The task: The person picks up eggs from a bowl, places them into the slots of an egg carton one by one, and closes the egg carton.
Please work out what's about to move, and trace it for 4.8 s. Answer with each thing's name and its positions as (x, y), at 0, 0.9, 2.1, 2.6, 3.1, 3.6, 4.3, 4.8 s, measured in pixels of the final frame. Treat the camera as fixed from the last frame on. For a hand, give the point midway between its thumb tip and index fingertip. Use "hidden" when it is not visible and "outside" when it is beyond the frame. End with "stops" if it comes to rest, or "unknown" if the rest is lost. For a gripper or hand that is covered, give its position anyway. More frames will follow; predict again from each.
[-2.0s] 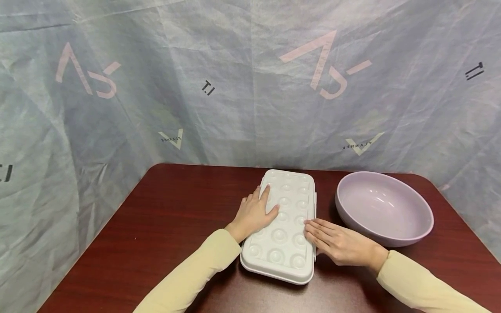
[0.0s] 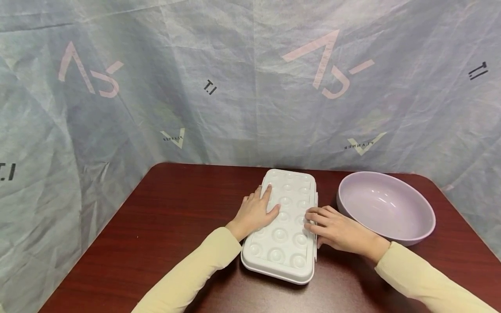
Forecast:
right hand: (311, 238) (312, 240) (310, 236) (319, 202) (313, 198) (313, 200) stops

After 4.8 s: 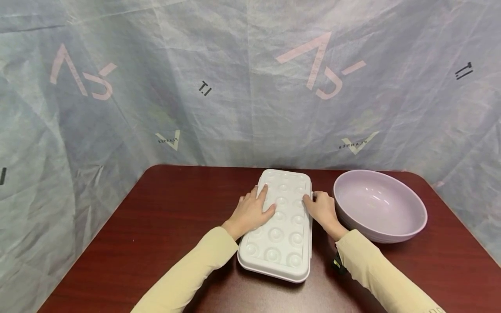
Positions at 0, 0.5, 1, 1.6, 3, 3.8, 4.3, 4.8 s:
right hand: (311, 200) (315, 194) (310, 198) (310, 198) (311, 195) (309, 195) (308, 194) (314, 182)

